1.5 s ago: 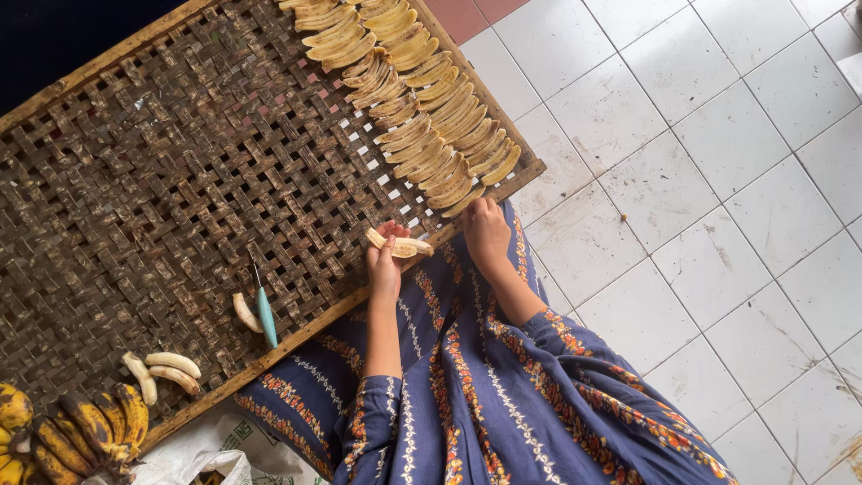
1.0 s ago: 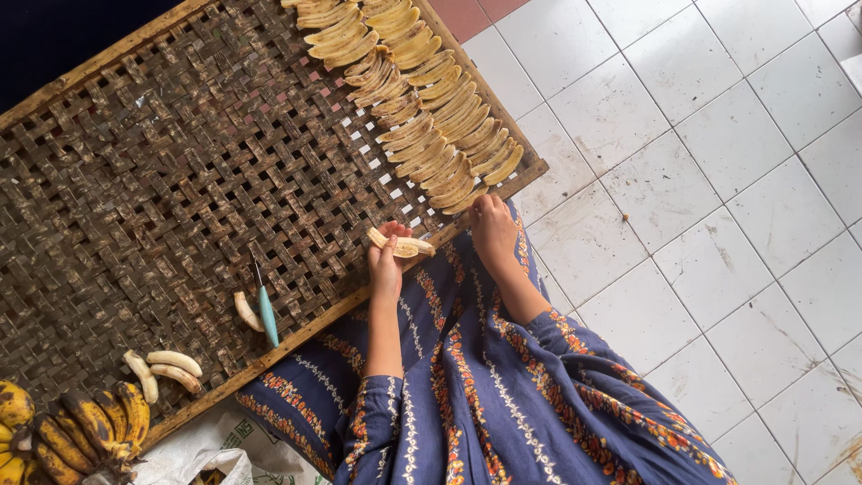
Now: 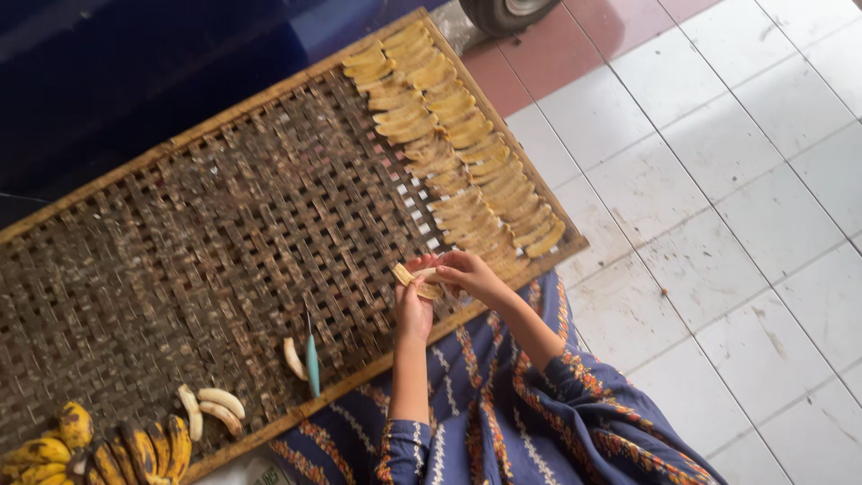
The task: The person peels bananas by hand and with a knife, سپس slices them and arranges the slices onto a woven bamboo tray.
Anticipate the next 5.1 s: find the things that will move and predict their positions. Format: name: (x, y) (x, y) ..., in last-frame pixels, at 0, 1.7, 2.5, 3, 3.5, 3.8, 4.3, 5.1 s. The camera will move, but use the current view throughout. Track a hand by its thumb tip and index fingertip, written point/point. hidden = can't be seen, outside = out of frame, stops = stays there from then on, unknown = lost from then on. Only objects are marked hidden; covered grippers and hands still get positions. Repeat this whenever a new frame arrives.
thin banana slice: (426, 273) hidden hidden (327, 88) hidden hidden hidden hidden
long banana slice: (424, 290) (269, 148) (293, 71) (274, 63) stops
curved banana slice: (408, 280) (289, 194) (305, 201) (300, 199) (303, 170) (327, 95) (289, 68) (289, 68)
pale peeled banana piece: (191, 411) (191, 411) (191, 411) (191, 411) (191, 411) (191, 411) (191, 411) (203, 369)
curved peeled banana piece: (222, 399) (222, 399) (222, 399) (222, 399) (222, 399) (222, 399) (226, 399) (228, 359)
pinkish peeled banana piece: (222, 415) (222, 415) (222, 415) (222, 415) (222, 415) (222, 415) (221, 411) (253, 360)
left hand: (422, 276)/(419, 257) (334, 217)/(332, 211) (334, 224)/(333, 213) (321, 234)/(327, 216) (315, 239)/(310, 232) (253, 327)/(238, 321) (246, 392)/(194, 414) (246, 349)/(245, 348)
right hand: (439, 268)/(434, 267) (331, 90)/(328, 92) (347, 93)/(350, 90) (332, 120)/(330, 122) (347, 172)/(341, 171) (351, 94)/(352, 90) (374, 176)/(365, 158) (429, 276)/(423, 269)

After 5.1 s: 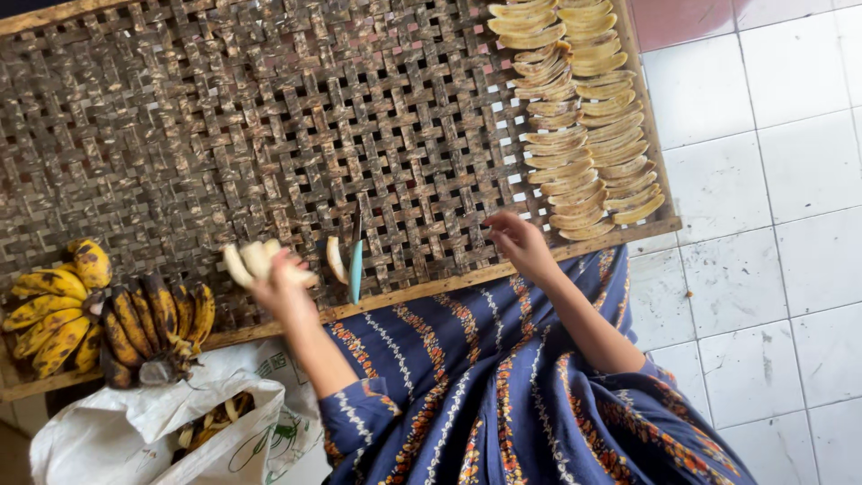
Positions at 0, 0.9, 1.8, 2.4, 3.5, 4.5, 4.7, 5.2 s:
pale peeled banana piece: (237, 267) (431, 205) (369, 183) (360, 184) (368, 172) (396, 192) (403, 199) (410, 196)
curved peeled banana piece: (259, 259) (240, 269) stops
pinkish peeled banana piece: (290, 269) (464, 220) (408, 204) (396, 150) outside stops
left hand: (281, 254)/(276, 251) (450, 212)/(444, 196) (392, 207)/(387, 200) (379, 199)/(380, 193) (390, 200)/(392, 191) (408, 201)/(402, 185) (417, 204)/(411, 189) (414, 206)/(414, 194)
right hand: (492, 235)/(487, 225) (480, 192)/(484, 169) outside (421, 139)/(418, 145) (400, 202)/(391, 182) (468, 65)/(475, 56) (461, 49)/(476, 49) (485, 5)/(472, 21)

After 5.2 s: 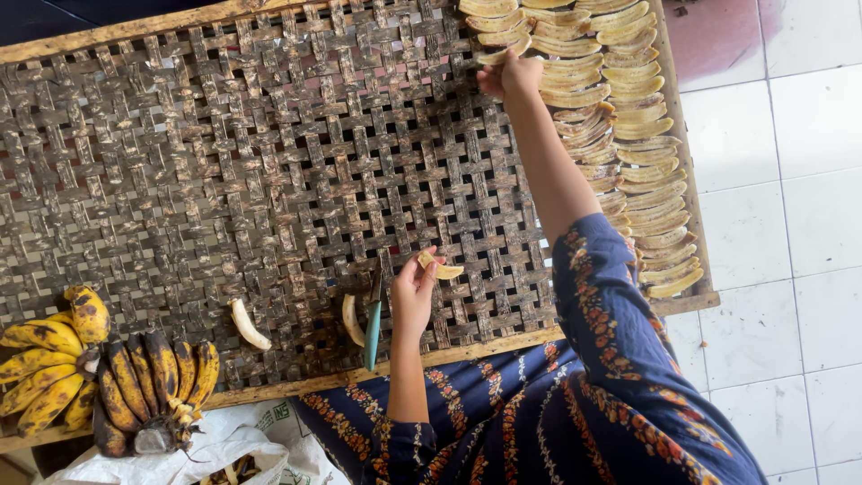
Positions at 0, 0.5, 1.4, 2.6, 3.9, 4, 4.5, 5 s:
pale peeled banana piece: (439, 268) (421, 252) (492, 77) stops
curved peeled banana piece: (246, 327) (246, 327) (252, 310) (299, 315) (363, 290) (373, 290) (398, 286) (355, 296)
slim peeled banana piece: (350, 321) (350, 321) (350, 321) (367, 257) (387, 265) (398, 264) (405, 246) (498, 76)
left hand: (435, 264)/(434, 249) (413, 256)/(412, 248) (266, 314)/(249, 315) (301, 302)/(297, 292) (385, 277)/(380, 265) (391, 276)/(386, 265) (421, 276)/(415, 264) (374, 270)/(377, 270)
right hand: (512, 50)/(497, 64) (442, 231)/(422, 214) (515, 79)/(523, 71) (375, 262)/(383, 252) (390, 284)/(382, 272) (402, 266)/(395, 263) (426, 251)/(413, 241) (522, 76)/(526, 68)

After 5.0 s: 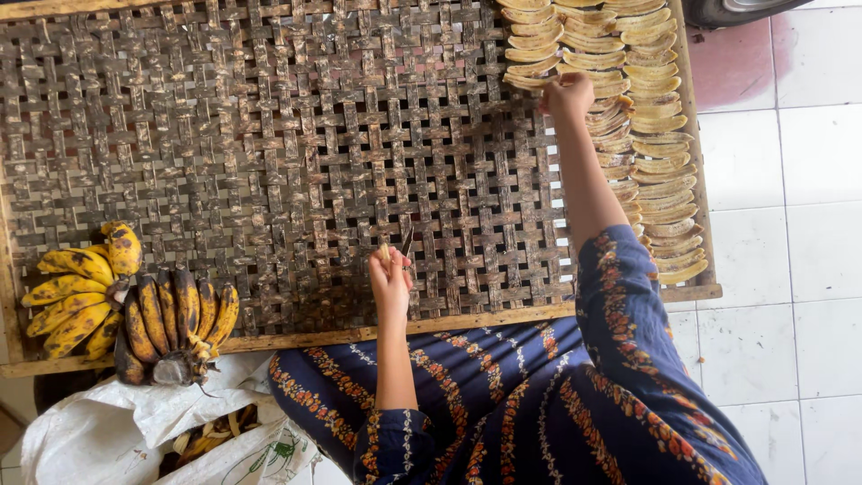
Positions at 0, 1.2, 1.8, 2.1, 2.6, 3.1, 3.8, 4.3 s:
teal-handled knife: (408, 244) (408, 244) (408, 244) (408, 244) (421, 273) (516, 227) (396, 217) (346, 230)
curved peeled banana piece: (385, 257) (457, 218) (543, 93) (512, 94) stops
white plastic sack: (168, 430) (168, 430) (168, 430) (168, 430) (168, 430) (236, 344) (157, 415) (152, 405)
small ripe banana: (225, 315) (225, 315) (225, 315) (225, 315) (225, 315) (225, 315) (225, 315) (169, 287)
left hand: (395, 250)/(398, 252) (427, 251)/(421, 233) (405, 262)/(401, 251) (394, 269)/(387, 256) (354, 301)/(347, 291) (303, 374)/(291, 360) (263, 393)/(240, 389) (265, 257)/(223, 246)
right hand: (551, 87)/(555, 81) (455, 204)/(452, 217) (555, 95)/(559, 94) (468, 201)/(456, 194) (420, 248)/(426, 239) (502, 219)/(508, 175) (388, 196)/(374, 182) (343, 234)/(342, 208)

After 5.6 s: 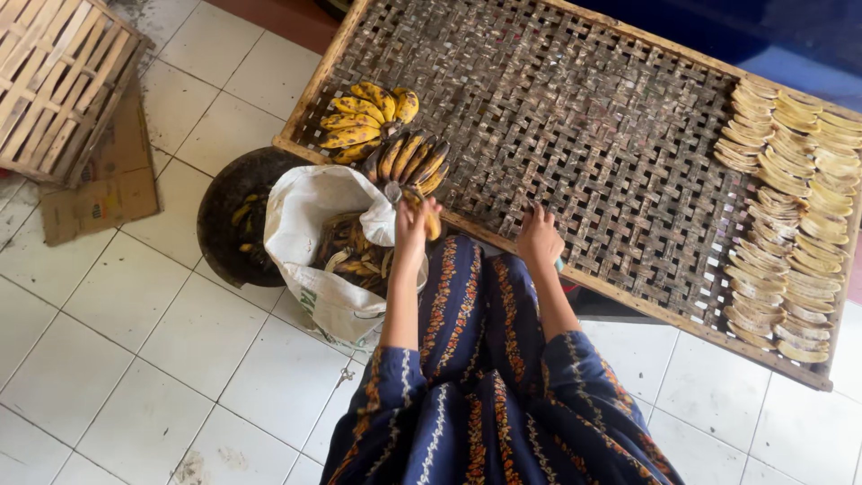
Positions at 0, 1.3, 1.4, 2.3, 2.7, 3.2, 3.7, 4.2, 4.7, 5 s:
teal-handled knife: (558, 263) (361, 267) (362, 261) (417, 215) (368, 254) (360, 269) (350, 288) (350, 296) (380, 292) (397, 291)
small ripe banana: (426, 216) (349, 266) (358, 268) (344, 257) (340, 256) (328, 269) (330, 278) (334, 281) (355, 283) (358, 282)
left hand: (427, 199)/(423, 192) (323, 259)/(339, 251) (330, 261)/(346, 248) (357, 252)/(333, 233) (356, 258)/(332, 242) (317, 257)/(307, 243) (296, 266)/(306, 257) (307, 272)/(317, 267) (324, 264)/(337, 256) (329, 256)/(343, 254)
right hand: (525, 213)/(533, 206) (363, 268)/(362, 254) (367, 266)/(369, 258) (406, 216)/(394, 224) (364, 261)/(374, 261) (383, 237)/(386, 235) (363, 295)/(344, 279) (364, 297)/(349, 283) (371, 285)/(355, 272) (371, 279)/(350, 260)

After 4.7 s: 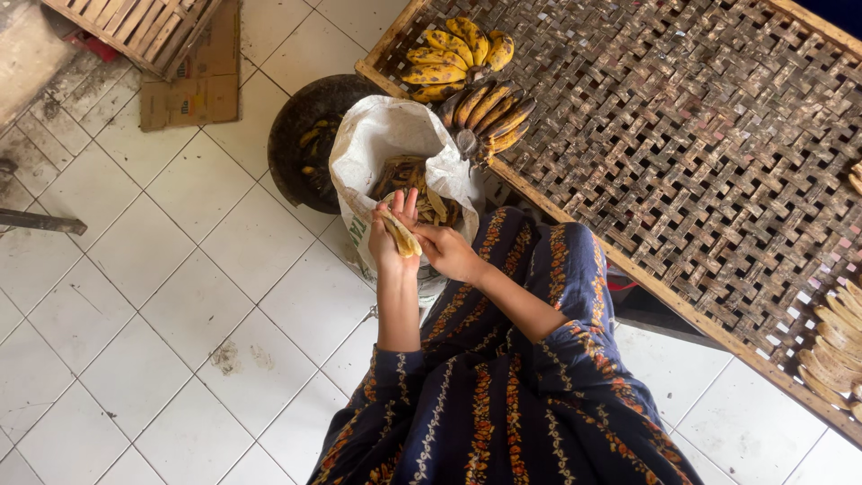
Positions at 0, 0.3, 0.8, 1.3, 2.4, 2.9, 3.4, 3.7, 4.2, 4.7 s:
teal-handled knife: (430, 245) (447, 247) (475, 250) hidden (558, 184) (489, 172) (461, 185) (445, 193) (419, 205) (475, 181)
small ripe banana: (400, 234) (403, 234) (393, 240) (496, 166) (548, 161) stops
small ripe banana: (509, 137) (509, 137) (509, 137) (509, 137) (506, 121) (473, 153) (421, 195) (348, 210) (405, 225) (398, 243)
left hand: (372, 211)/(386, 205) (378, 204)/(393, 204) (380, 207)/(383, 205) (438, 191)/(435, 186) (516, 117)/(503, 114) (468, 161)/(462, 143) (425, 208)/(417, 189) (321, 208)/(334, 186) (404, 204)/(400, 196) (394, 215)/(396, 191)
right hand: (416, 240)/(402, 223) (417, 233)/(401, 210) (402, 229)/(388, 209) (505, 158)/(502, 151) (592, 148)/(585, 138) (489, 163)/(492, 134) (433, 183)/(431, 187) (426, 199)/(435, 177) (419, 215)/(424, 202) (457, 186)/(446, 200)

